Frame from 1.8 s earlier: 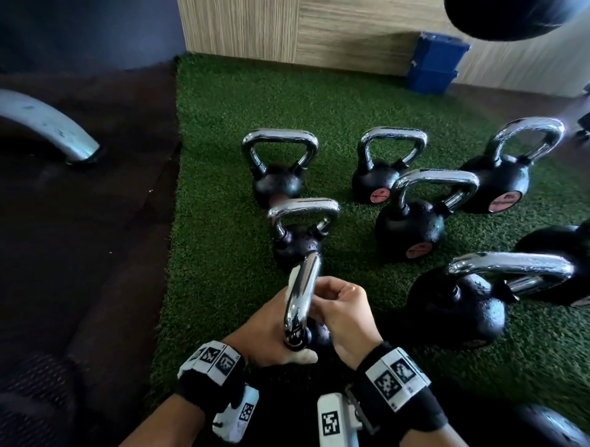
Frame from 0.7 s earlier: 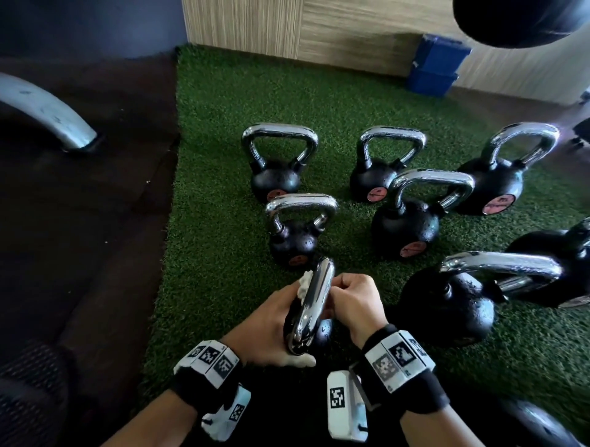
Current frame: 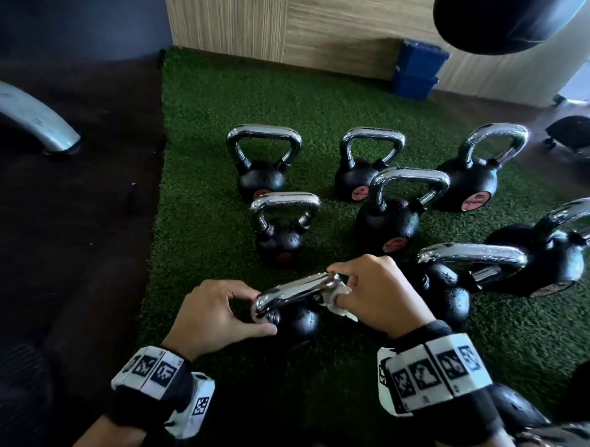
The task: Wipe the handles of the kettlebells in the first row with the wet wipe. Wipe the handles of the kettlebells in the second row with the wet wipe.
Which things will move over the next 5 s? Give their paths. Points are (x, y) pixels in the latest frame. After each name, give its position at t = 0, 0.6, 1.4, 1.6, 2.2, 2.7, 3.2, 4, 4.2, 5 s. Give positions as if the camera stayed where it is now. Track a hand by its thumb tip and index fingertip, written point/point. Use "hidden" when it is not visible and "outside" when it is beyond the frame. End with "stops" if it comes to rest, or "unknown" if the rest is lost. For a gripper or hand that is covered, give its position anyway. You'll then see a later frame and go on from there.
white wet wipe: (338, 299) (349, 296) (311, 191) (298, 187) (309, 196) (322, 203) (316, 231) (295, 157) (295, 184) (285, 196)
left hand: (276, 331)/(270, 303) (277, 317)/(263, 312) (280, 242)/(268, 220) (289, 231)/(282, 224) (286, 230)/(282, 217) (286, 227)/(282, 213) (252, 238)/(271, 212) (296, 145)/(298, 145) (299, 174)/(303, 170) (283, 194)/(286, 185)
right hand: (338, 296)/(331, 277) (345, 293)/(327, 284) (314, 188)/(303, 182) (301, 183)/(287, 178) (320, 192)/(302, 187) (326, 203)/(314, 196) (319, 229)/(313, 225) (301, 159)/(305, 139) (334, 211)/(322, 202) (291, 230)/(296, 222)

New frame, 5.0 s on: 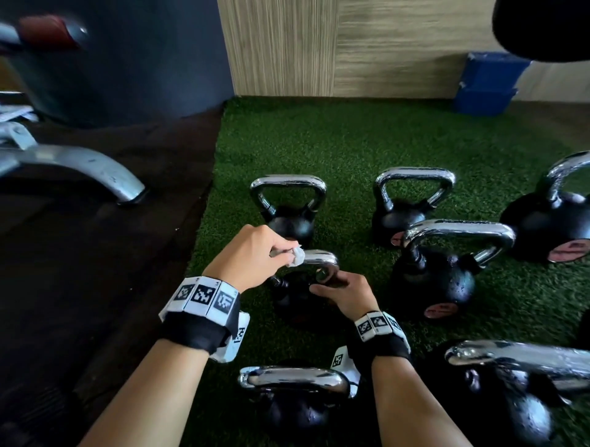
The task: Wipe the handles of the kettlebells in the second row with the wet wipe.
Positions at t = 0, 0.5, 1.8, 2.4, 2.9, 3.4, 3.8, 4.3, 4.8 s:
white wet wipe: (295, 255) (264, 259) (290, 248) (296, 244) (302, 238) (292, 277) (290, 293) (275, 262) (304, 218)
small black kettlebell with chrome handle: (303, 284) (299, 284) (298, 272) (301, 272) stops
left hand: (292, 254)/(298, 243) (259, 262)/(266, 250) (294, 256)/(289, 255) (296, 246)/(300, 244) (296, 244)/(297, 239) (293, 281)/(295, 271) (289, 297)/(293, 286) (276, 269)/(276, 255) (294, 225)/(291, 205)
right hand: (308, 288)/(315, 279) (310, 288)/(318, 282) (324, 316)/(315, 306) (304, 281)/(309, 269) (306, 284)/(309, 270) (302, 282)/(308, 270) (305, 285)/(308, 271) (322, 261)/(320, 251) (306, 214)/(313, 200)

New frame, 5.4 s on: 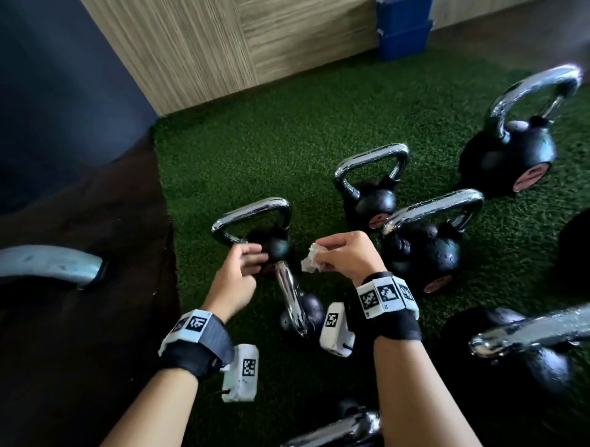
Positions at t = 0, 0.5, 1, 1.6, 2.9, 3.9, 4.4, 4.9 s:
white wet wipe: (314, 259) (300, 275) (294, 267) (283, 277) (300, 320) (298, 289) (297, 267) (283, 288)
left hand: (247, 284)/(262, 251) (318, 335)/(301, 293) (307, 332)/(298, 321) (307, 328)/(309, 307) (304, 342)/(314, 303) (307, 344)/(320, 296) (306, 343)/(303, 289) (305, 348)/(298, 284)
right hand: (313, 258)/(311, 250) (293, 283)/(291, 275) (294, 266)/(289, 255) (287, 286)/(281, 271) (299, 324)/(290, 328) (290, 305)/(298, 287) (294, 280)/(301, 273) (293, 283)/(303, 284)

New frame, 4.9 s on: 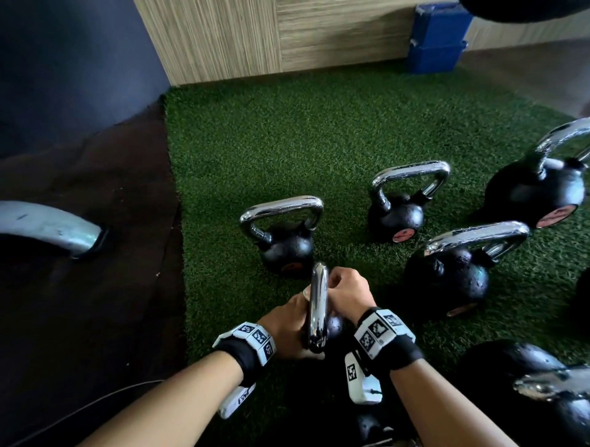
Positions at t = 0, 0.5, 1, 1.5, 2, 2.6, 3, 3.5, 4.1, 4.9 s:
white wet wipe: (307, 292) (330, 328) (339, 308) (343, 294) (360, 219) (326, 188) (309, 194) (292, 197) (313, 198) hidden
left hand: (323, 356)/(320, 289) (303, 289)/(338, 256) (291, 295)/(294, 283) (294, 320)/(285, 301) (264, 273)/(282, 260) (288, 242)/(293, 222) (295, 268)/(292, 219) (294, 264)/(288, 227) (296, 268)/(288, 226) (299, 265)/(291, 223)
right hand: (318, 288)/(329, 291) (299, 334)/(333, 326) (328, 327)/(328, 300) (336, 303)/(324, 288) (359, 223)/(344, 211) (327, 192)/(321, 188) (312, 187)/(302, 186) (293, 197)/(287, 192) (315, 201)/(313, 193) (315, 235)/(319, 227)

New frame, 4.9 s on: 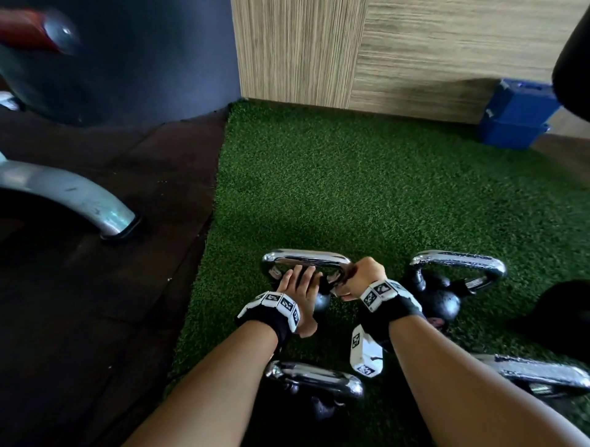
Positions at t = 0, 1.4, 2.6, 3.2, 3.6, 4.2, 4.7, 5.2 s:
white wet wipe: hidden (327, 252) (259, 275) (270, 268) (305, 251) (307, 241) (308, 230) (307, 260)
left hand: (309, 320)/(314, 272) (317, 250)/(327, 243) (262, 278)/(263, 271) (274, 265)/(269, 261) (307, 251)/(305, 253) (305, 242)/(308, 254) (305, 239)/(304, 231) (310, 272)/(305, 265)
right hand: (335, 296)/(342, 288) (343, 299)/(347, 275) (323, 293)/(328, 283) (351, 309)/(350, 306) (327, 300)/(323, 298) (314, 294)/(318, 275) stops

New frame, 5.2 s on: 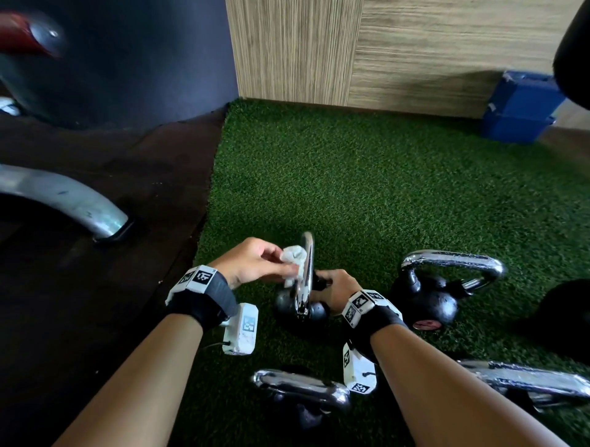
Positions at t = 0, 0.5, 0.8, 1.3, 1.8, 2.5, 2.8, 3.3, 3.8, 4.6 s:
white wet wipe: (293, 261) (286, 294) (287, 318) (272, 260) (277, 234) (322, 253) (315, 261) (316, 250) (309, 227) (291, 268)
black kettlebell with chrome handle: (303, 286) (303, 285) (302, 287) (301, 287) (301, 287) (309, 286) (308, 284) (306, 283) (304, 278) (296, 274)
left hand: (295, 273)/(292, 267) (284, 309)/(286, 297) (286, 324)/(287, 313) (269, 268)/(268, 257) (273, 232)/(274, 231) (318, 329)/(310, 269) (308, 320)/(307, 268) (309, 323)/(308, 274) (309, 321)/(299, 269) (305, 305)/(302, 273)
right hand: (303, 296)/(309, 281) (302, 295)/(307, 280) (303, 296)/(305, 282) (321, 253)/(314, 252) (279, 243)/(277, 223) (324, 251)/(326, 247) (313, 262)/(312, 257) (313, 249)/(313, 238) (313, 238)/(306, 227) (295, 279)/(298, 267)

